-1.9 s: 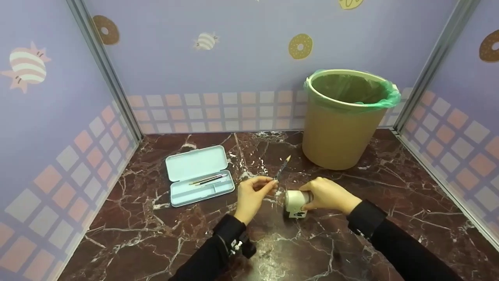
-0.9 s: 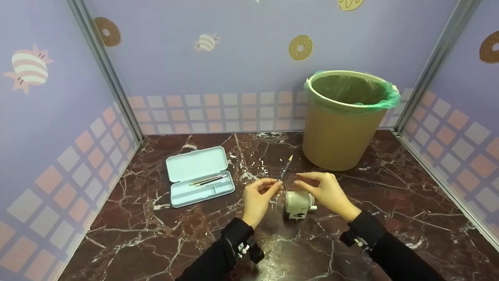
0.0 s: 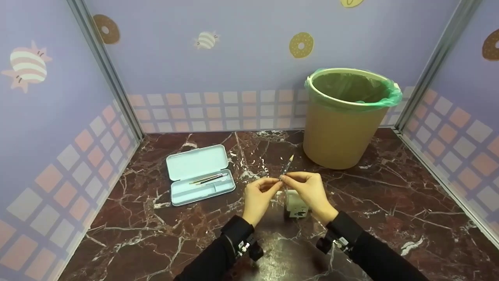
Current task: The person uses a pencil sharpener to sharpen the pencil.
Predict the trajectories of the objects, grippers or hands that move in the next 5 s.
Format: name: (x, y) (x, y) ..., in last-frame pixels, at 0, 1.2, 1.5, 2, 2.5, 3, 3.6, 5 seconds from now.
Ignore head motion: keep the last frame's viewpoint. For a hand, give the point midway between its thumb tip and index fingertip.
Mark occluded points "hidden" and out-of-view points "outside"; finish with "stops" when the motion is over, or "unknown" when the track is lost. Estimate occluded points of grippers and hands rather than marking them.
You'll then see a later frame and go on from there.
dark blue pencil: (285, 170) (275, 185) (271, 185) (259, 188) (240, 183) (222, 179) (215, 177) (208, 180)
left hand: (278, 179) (270, 184) (266, 184) (251, 187) (196, 183) (178, 189) stops
right hand: (279, 173) (277, 185) (277, 184) (272, 184) (251, 179) (233, 176) (228, 173) (220, 174)

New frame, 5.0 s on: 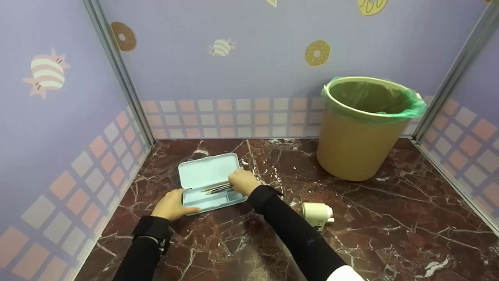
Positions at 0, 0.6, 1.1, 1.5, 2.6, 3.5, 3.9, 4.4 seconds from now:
cream hand-crank pencil sharpener: (315, 214) (315, 214) (315, 214) (315, 214) (315, 214) (317, 218) (316, 206) (312, 202)
left hand: (191, 198) (192, 198) (191, 198) (191, 196) (268, 208) (285, 211) (294, 200) (298, 198)
right hand: (232, 183) (233, 183) (235, 183) (245, 182) (309, 202) (312, 207) (313, 194) (309, 191)

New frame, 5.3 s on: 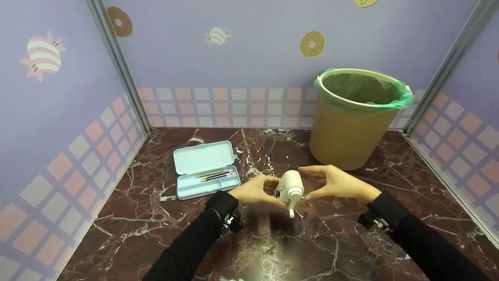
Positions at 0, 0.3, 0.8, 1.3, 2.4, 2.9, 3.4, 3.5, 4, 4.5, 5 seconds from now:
cream hand-crank pencil sharpener: (290, 188) (292, 191) (292, 194) (294, 187) (290, 186) (289, 201) (287, 203) stops
left hand: (283, 193) (283, 195) (283, 198) (287, 189) (283, 191) (281, 203) (279, 207) stops
right hand: (300, 180) (296, 184) (291, 188) (295, 179) (292, 183) (295, 206) (289, 206) stops

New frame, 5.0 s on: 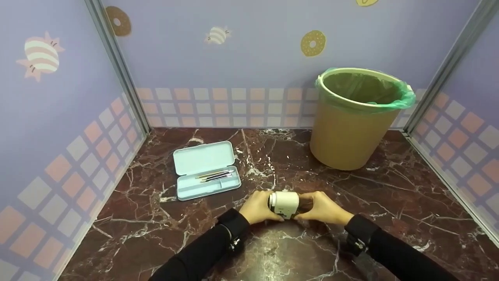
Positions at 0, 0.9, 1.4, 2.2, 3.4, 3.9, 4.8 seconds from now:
clear shavings drawer: (303, 205) (316, 211) (340, 173) (380, 91) hidden hidden (376, 84)
right hand: (291, 207) (320, 208) (341, 171) (380, 87) (369, 84) (366, 87) (377, 82)

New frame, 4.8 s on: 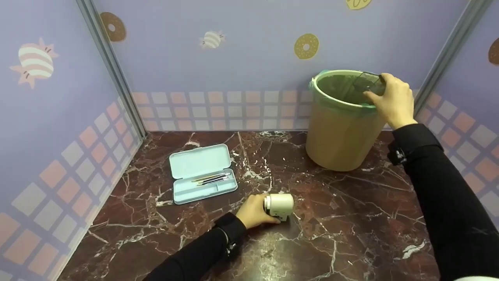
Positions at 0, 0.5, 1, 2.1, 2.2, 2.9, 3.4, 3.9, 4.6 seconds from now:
cream hand-crank pencil sharpener: (279, 205) (280, 206) (279, 205) (279, 205) (279, 205) (280, 205) (280, 205) (279, 205) (291, 200)
clear shavings drawer: (368, 86) (351, 113) (320, 173) (304, 209) (304, 209) (300, 208) (298, 207) (296, 206) (308, 202)
left hand: (275, 209) (275, 208) (275, 210) (275, 210) (275, 210) (276, 209) (276, 208) (276, 208) (270, 197)
right hand: (369, 83) (351, 107) (322, 171) (301, 207) (300, 207) (293, 207) (287, 208) (281, 207) (296, 203)

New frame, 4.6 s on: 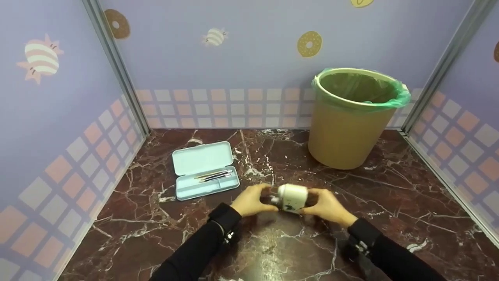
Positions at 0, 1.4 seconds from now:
cream hand-crank pencil sharpener: (292, 197) (399, 178)
left hand: (272, 194) (248, 168)
right hand: (298, 200) (395, 187)

